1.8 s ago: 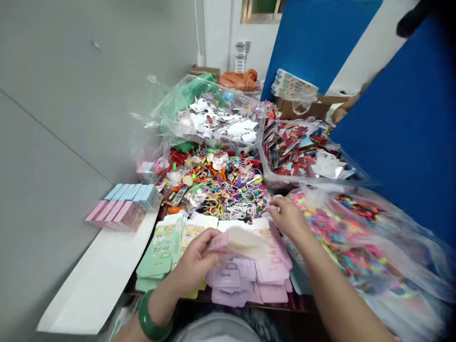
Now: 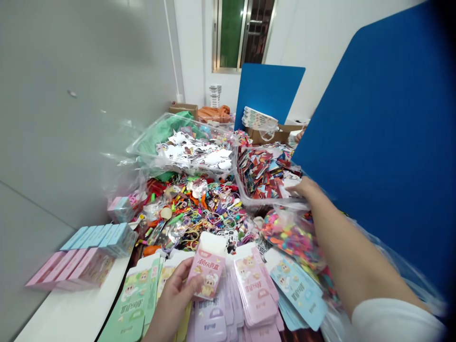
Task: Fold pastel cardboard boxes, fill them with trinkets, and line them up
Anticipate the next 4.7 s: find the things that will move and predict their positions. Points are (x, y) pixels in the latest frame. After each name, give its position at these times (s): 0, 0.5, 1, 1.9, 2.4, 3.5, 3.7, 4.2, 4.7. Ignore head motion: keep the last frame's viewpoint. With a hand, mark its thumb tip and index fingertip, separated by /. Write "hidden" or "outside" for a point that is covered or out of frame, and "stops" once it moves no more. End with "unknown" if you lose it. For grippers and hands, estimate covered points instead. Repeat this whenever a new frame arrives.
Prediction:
pink cardboard box: (207, 270) (214, 275) (216, 297) (209, 278) (210, 278) (227, 278) (233, 276) (221, 274) (209, 287)
pastel printed card: (292, 183) (283, 205) (266, 248) hidden hidden hidden hidden hidden hidden
orange and red trinket: hidden hidden hidden hidden hidden (299, 209) (259, 234) hidden hidden
left hand: (203, 270)/(201, 257) (205, 289)/(202, 269) (204, 304)/(201, 285) (203, 281)/(203, 265) (205, 280)/(203, 262) (224, 279)/(223, 263) (231, 282)/(229, 263) (219, 280)/(218, 261) (207, 295)/(205, 283)

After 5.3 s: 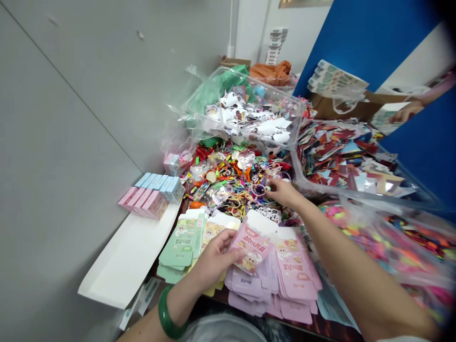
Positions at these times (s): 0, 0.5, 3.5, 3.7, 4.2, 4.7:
pink cardboard box: (250, 246) (252, 245) (266, 253) (265, 254) (269, 260) (268, 263)
right hand: (267, 193)/(266, 191) (265, 199)/(259, 195) (283, 249)/(277, 240) (275, 254)/(269, 249) (276, 265)/(273, 258) (273, 262)/(271, 257)

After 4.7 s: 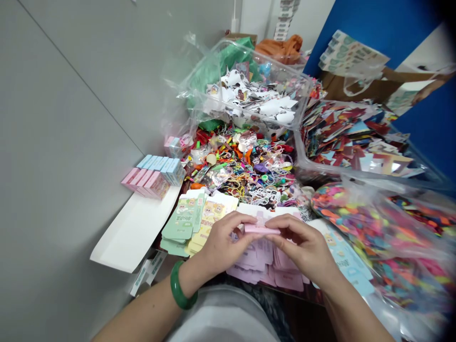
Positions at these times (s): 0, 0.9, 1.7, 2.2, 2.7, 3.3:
pink cardboard box: (261, 230) (263, 231) (236, 211) (160, 183) stops
left hand: (260, 234)/(259, 224) (262, 236)/(263, 232) (221, 221)/(218, 205) (163, 188)/(163, 188) (167, 190)/(163, 182) (196, 207)/(201, 204)
right hand: (267, 233)/(266, 228) (277, 239)/(269, 234) unknown

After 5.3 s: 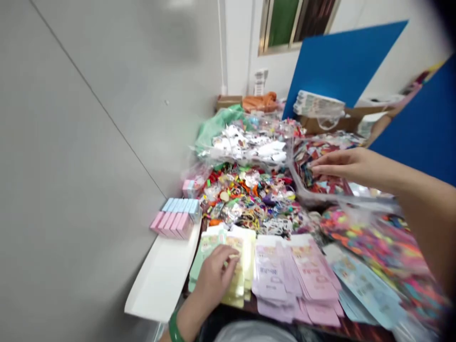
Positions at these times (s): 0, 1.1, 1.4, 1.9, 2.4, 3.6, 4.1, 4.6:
pink cardboard box: (312, 268) (333, 271) (300, 263) (295, 270) (289, 272) (287, 272) (283, 267) (291, 277)
left hand: (237, 261)/(242, 260) (299, 275)/(296, 270) (312, 274)/(317, 260) (310, 273)/(300, 258) (290, 258)/(270, 236) (301, 280)/(298, 273) (298, 268)/(292, 260) (290, 267)/(287, 244)
right hand: (315, 180)/(316, 182) (339, 258)/(349, 271) (316, 255)/(314, 263) (303, 259)/(299, 245) (296, 252)/(292, 242) (293, 249)/(291, 247) (293, 252)/(286, 240) (289, 246)/(284, 253)

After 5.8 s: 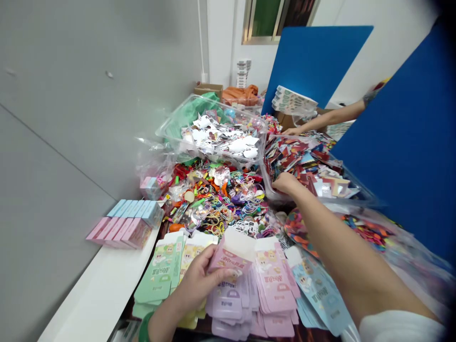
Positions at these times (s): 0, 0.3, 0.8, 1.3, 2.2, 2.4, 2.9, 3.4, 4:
pink cardboard box: (232, 256) (216, 248) (215, 246) (224, 245) (230, 249) (230, 250) (232, 251) (229, 250) (228, 265)
black and white text sticker: (247, 228) (247, 228) (245, 230) (244, 218) hidden hidden hidden hidden hidden
dark red card with gold emblem: hidden hidden hidden hidden hidden hidden hidden (293, 181) (266, 255)
left hand: (236, 270)/(231, 255) (220, 257)/(216, 245) (218, 255)/(214, 244) (227, 253)/(224, 237) (230, 255)/(228, 239) (230, 255)/(228, 239) (233, 256)/(231, 241) (228, 254)/(227, 236) (227, 278)/(227, 254)
right hand: (273, 186)/(276, 187) (265, 190)/(263, 192) (250, 222)/(252, 226) (259, 202)/(262, 205) (274, 173)/(275, 177) (272, 175)/(274, 177) (270, 176)/(273, 177) (305, 171)/(306, 170) (280, 240)/(269, 239)

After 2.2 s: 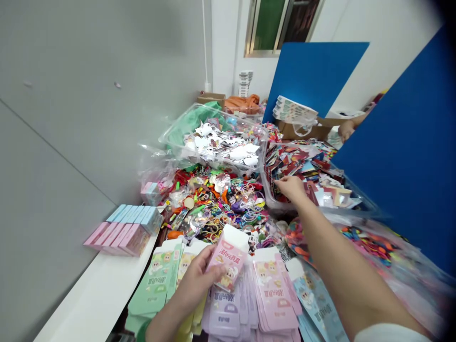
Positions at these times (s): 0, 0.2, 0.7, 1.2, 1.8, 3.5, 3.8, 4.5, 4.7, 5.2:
pink cardboard box: (228, 259) (228, 260) (230, 262) (226, 260) (225, 276) (236, 266) (243, 268) (233, 278) (231, 288) (231, 288)
dark red card with gold emblem: hidden hidden hidden (293, 190) (264, 267) (240, 252) (250, 254) hidden hidden hidden
orange and blue trinket: hidden hidden hidden hidden hidden (356, 224) (305, 223) (238, 254) (235, 260) (238, 257)
left hand: (228, 265)/(226, 248) (228, 265)/(227, 249) (231, 267)/(229, 250) (226, 264)/(225, 245) (224, 290)/(225, 264) (230, 268)/(228, 250) (241, 274)/(239, 254) (228, 258)/(231, 240) (229, 255)/(233, 252) outside
right hand: (275, 181)/(276, 185) (273, 183)/(275, 185) (271, 183)/(273, 185) (305, 180)/(306, 179) (279, 252)/(267, 251) (353, 221)/(353, 225) (304, 224)/(304, 226) (239, 254)/(246, 266) (238, 260)/(240, 270) (242, 257)/(244, 266)

